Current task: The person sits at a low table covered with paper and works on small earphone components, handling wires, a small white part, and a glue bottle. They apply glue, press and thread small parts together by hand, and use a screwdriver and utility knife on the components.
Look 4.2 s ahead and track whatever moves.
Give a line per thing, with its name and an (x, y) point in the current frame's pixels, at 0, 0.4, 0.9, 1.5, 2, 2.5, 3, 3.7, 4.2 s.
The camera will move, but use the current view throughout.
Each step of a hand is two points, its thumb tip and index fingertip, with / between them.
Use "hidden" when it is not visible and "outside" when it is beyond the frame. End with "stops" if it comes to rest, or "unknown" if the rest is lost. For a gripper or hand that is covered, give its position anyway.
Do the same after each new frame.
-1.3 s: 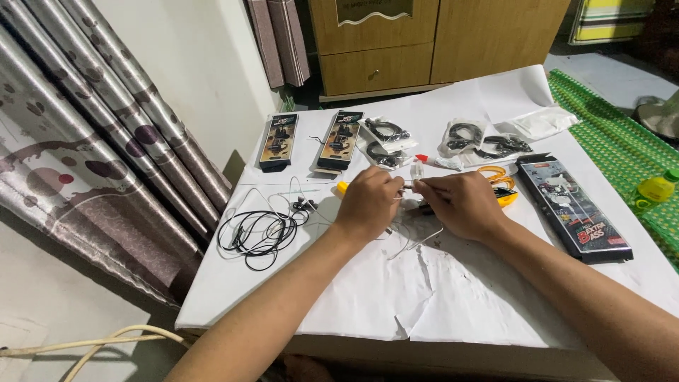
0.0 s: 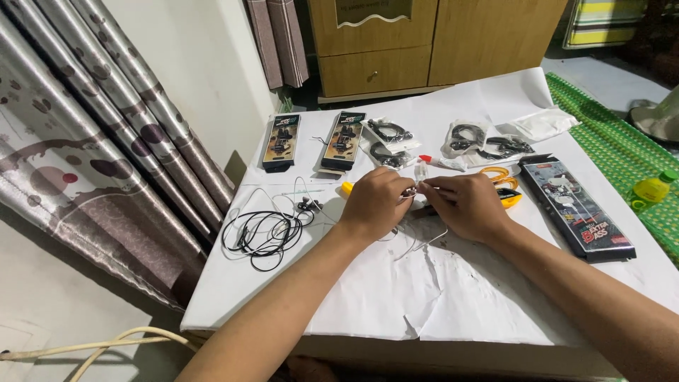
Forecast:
white earphone cable with small white part: (410, 194) (408, 194) (414, 193) (413, 193) (415, 193) (407, 194) (407, 197) (404, 197) (385, 195)
thin metal precision tool: (438, 190) (438, 189) (439, 187) (440, 187) (440, 190) (438, 191) (437, 193) (439, 193) (463, 175)
right hand: (428, 188)/(422, 183) (426, 185)/(422, 181) (428, 185)/(424, 181) (429, 187)/(424, 183) (427, 187)/(423, 184) (429, 189)/(423, 186) (429, 190)/(424, 192) (431, 188)/(427, 190) (453, 171)/(451, 177)

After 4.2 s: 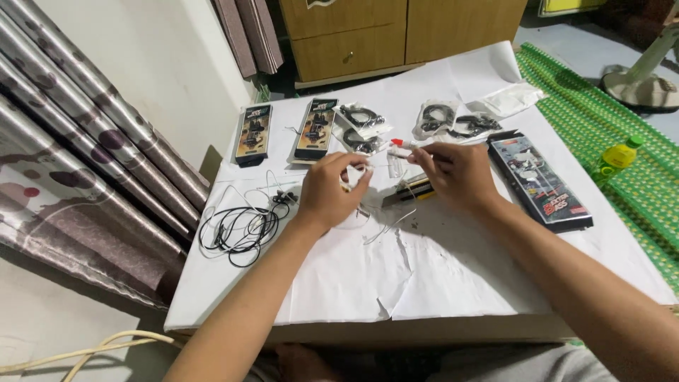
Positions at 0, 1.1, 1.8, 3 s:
white earphone cable with small white part: (353, 183) (391, 236) (384, 240) (383, 239)
yellow and black utility knife: (416, 192) (416, 192) (438, 193) (442, 213)
thin metal precision tool: (429, 156) (442, 178) (417, 184) hidden
left hand: (371, 172)/(368, 165) (400, 243)/(400, 231) (387, 248)/(390, 237) (386, 252)/(383, 241)
right hand: (417, 153)/(416, 159) (465, 210)/(456, 186) (458, 205)/(447, 181) (452, 242)/(445, 223)

